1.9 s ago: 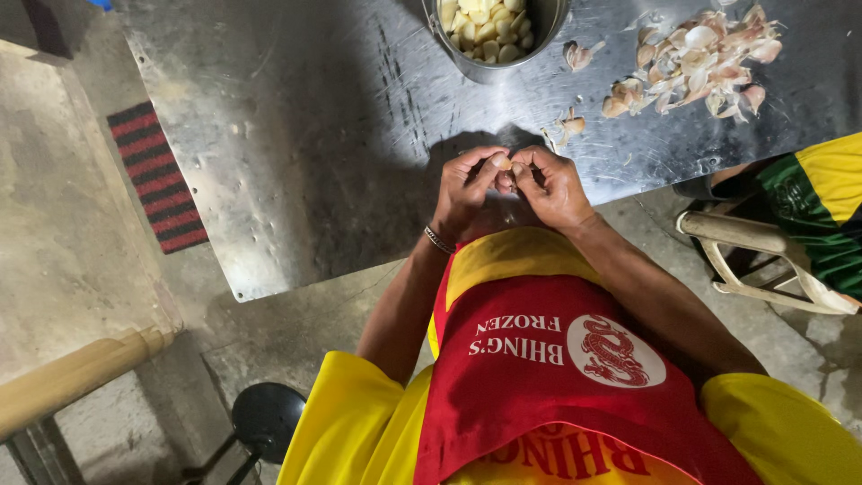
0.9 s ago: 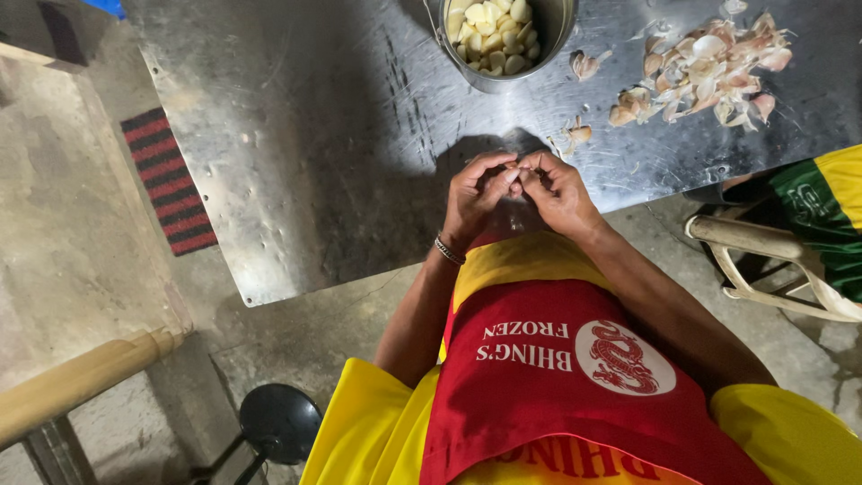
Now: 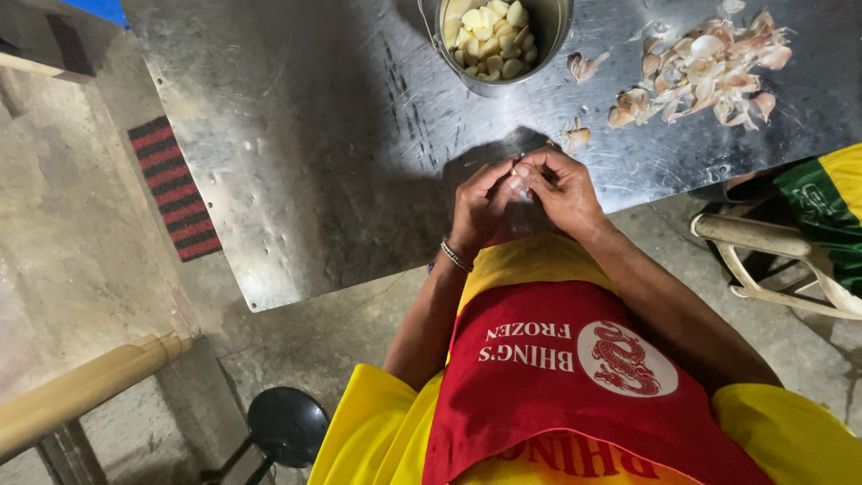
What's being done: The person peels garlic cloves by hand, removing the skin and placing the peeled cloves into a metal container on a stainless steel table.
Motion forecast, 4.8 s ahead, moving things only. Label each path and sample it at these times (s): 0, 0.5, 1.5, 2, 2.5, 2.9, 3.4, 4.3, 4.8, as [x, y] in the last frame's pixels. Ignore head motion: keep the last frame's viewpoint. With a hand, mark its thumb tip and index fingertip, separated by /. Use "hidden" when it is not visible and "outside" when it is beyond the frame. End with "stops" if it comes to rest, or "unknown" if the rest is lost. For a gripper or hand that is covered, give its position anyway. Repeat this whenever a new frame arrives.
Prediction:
garlic clove: [517, 168] [519, 171] [521, 167] [521, 168] [520, 171] [518, 170] [497, 169] hidden hidden
garlic clove: [578, 136] [578, 136] [578, 136] [578, 136] [578, 136] [578, 136] [578, 136] [578, 136] [530, 193]
left hand: [517, 180]/[516, 158] [519, 185]/[512, 151] [517, 186]/[518, 174] [513, 178]/[518, 168] [518, 184]/[520, 169] [513, 178]/[517, 166] [488, 165]/[503, 155] [493, 176]/[490, 162] [527, 203]/[531, 177]
right hand: [521, 171]/[519, 169] [522, 166]/[521, 173] [528, 165]/[523, 172] [527, 165]/[522, 173] [526, 166]/[520, 176] [523, 168]/[519, 177] [614, 129]/[615, 113] [555, 192]/[554, 179] [531, 193]/[529, 180]

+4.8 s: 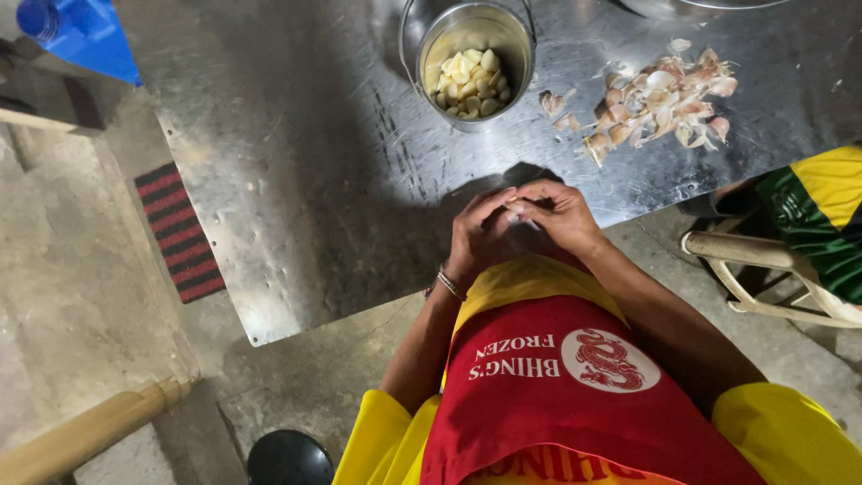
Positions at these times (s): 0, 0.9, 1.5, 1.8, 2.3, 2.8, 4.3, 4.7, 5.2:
garlic clove: [515, 205] [508, 198] [501, 199] [505, 204] [508, 201] [506, 188] [504, 201] [496, 197] [504, 201]
left hand: [512, 213]/[512, 188] [508, 207]/[509, 189] [505, 206]/[500, 196] [507, 205]/[500, 196] [508, 206]/[499, 197] [499, 204]/[495, 181] [498, 202]/[503, 190] [499, 201]/[501, 186] [501, 207]/[501, 183]
right hand: [517, 206]/[513, 194] [520, 198]/[509, 193] [521, 189]/[518, 178] [514, 204]/[508, 191] [519, 202]/[516, 194] [522, 194]/[516, 186] [516, 206]/[512, 205] stops

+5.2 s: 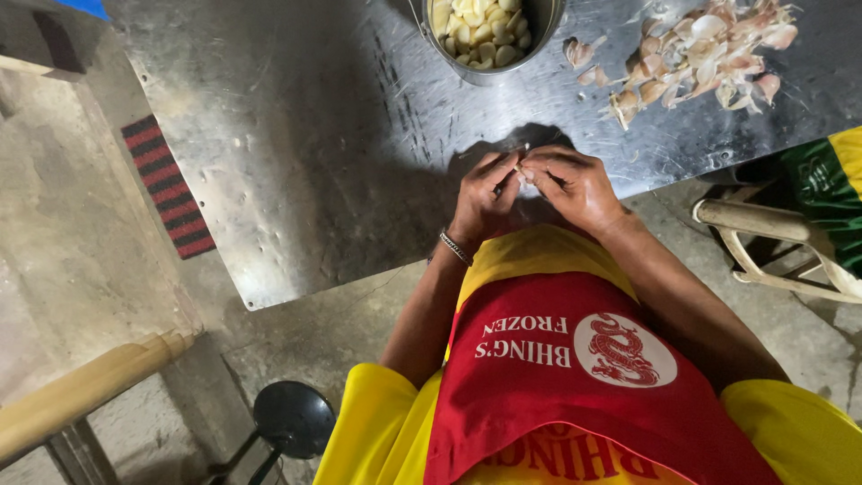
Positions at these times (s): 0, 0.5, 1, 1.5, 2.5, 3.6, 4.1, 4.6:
garlic clove: hidden hidden hidden hidden hidden [573, 165] [557, 169] [544, 175]
left hand: [516, 175]/[519, 148] [519, 177]/[523, 153] [521, 175]/[520, 159] [517, 174]/[518, 158] [526, 179]/[521, 153] [529, 47]/[523, 4] [550, 177]/[554, 157] [532, 179]/[539, 167]
right hand: [531, 173]/[526, 162] [533, 168]/[532, 161] [550, 162]/[551, 157] [529, 178]/[525, 165] [529, 176]/[526, 173] [584, 165]/[588, 154] [558, 168]/[551, 159] [551, 176]/[543, 168]

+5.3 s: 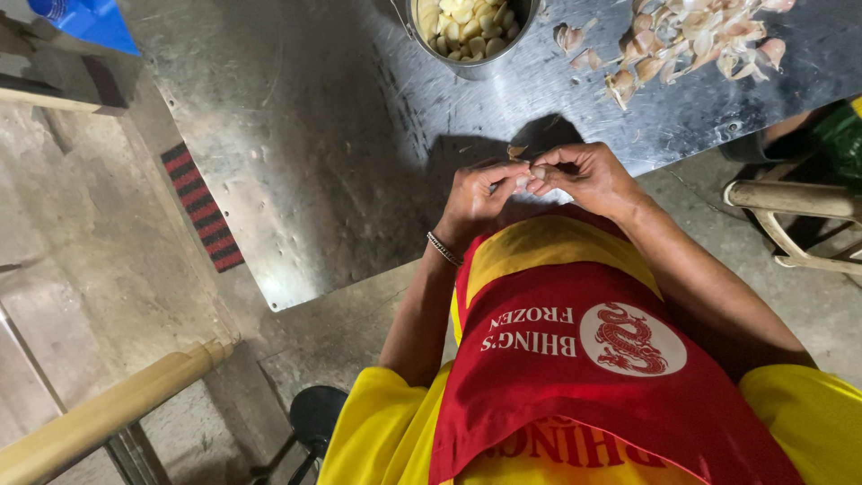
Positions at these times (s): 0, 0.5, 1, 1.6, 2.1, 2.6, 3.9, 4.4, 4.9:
right hand: [540, 172]/[531, 170] [538, 177]/[533, 181] [539, 162]/[535, 165] [536, 169]/[538, 168] [541, 171]/[538, 171] [539, 174]/[534, 175] [538, 180]/[534, 170] [544, 176]/[544, 174] [541, 177]/[536, 150]

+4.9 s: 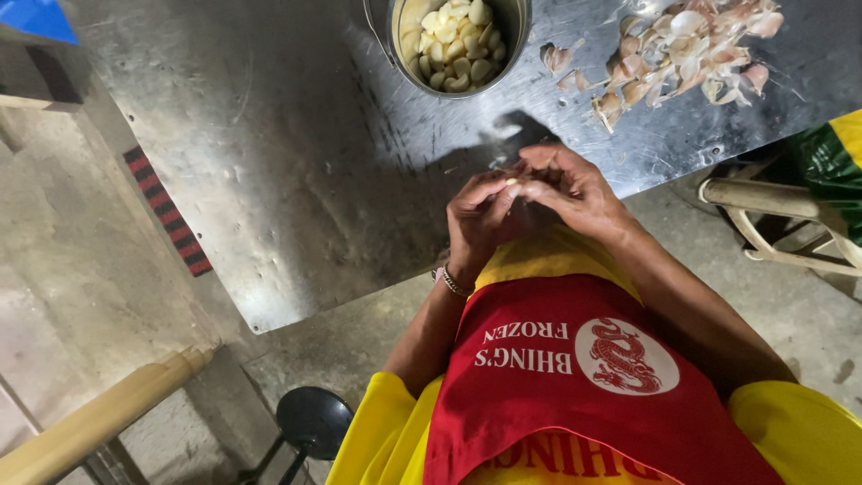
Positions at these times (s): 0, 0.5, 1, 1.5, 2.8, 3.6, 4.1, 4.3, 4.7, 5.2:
garlic clove: [502, 171] [502, 171] [502, 171] [502, 171] [502, 171] [506, 182] [530, 151] [524, 160] [523, 175] [522, 180]
left hand: [512, 191]/[510, 179] [518, 196]/[507, 176] [513, 194]/[514, 181] [512, 195]/[511, 183] [503, 186]/[515, 182] [447, 62]/[437, 26] [518, 180]/[511, 154] [517, 174]/[520, 160] [515, 177]/[513, 162] [510, 183]/[511, 169]
right hand: [529, 187]/[524, 159] [524, 188]/[518, 180] [530, 197]/[523, 174] [531, 198]/[522, 189] [532, 196]/[525, 194] [506, 200]/[503, 177] [544, 149]/[534, 144] [533, 161]/[523, 155] [539, 163]/[532, 166] [523, 181]/[516, 176]

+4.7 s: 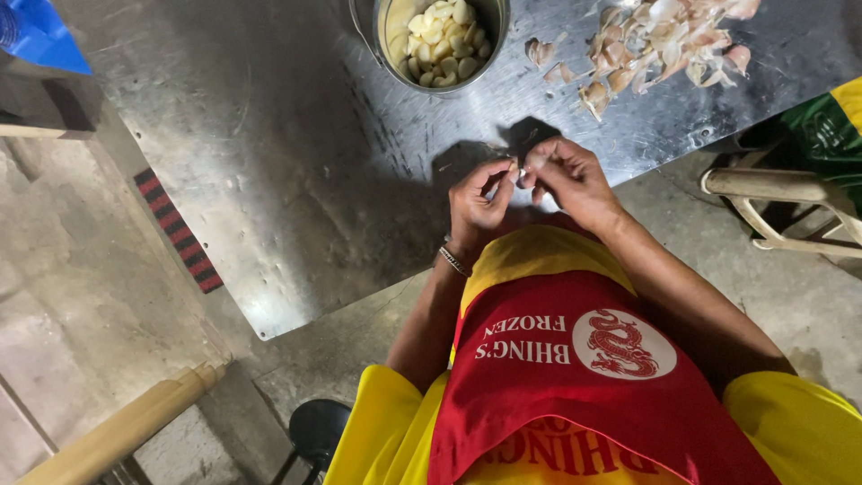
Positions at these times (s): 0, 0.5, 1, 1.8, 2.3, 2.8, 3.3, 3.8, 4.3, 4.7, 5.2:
garlic clove: [519, 171] [517, 176] [509, 184] [520, 177] [517, 174] [516, 177] [510, 170] [504, 170] [511, 179] [508, 176] [493, 176]
left hand: [512, 174]/[509, 160] [507, 181]/[507, 167] [499, 187]/[507, 174] [512, 179]/[515, 154] [516, 187]/[514, 167] [510, 184]/[513, 171] [506, 174]/[511, 164] [502, 175]/[506, 163] [505, 181]/[509, 169] [502, 181]/[494, 157] [490, 178]/[497, 168]
right hand: [535, 160]/[529, 163] [520, 178]/[514, 174] [516, 189]/[511, 181] [525, 182]/[522, 177] [524, 179]/[525, 178] [525, 181]/[524, 179] [531, 175]/[528, 180] [536, 163]/[524, 151] [523, 183]/[517, 173] [519, 182]/[516, 182] [524, 203]/[518, 198]

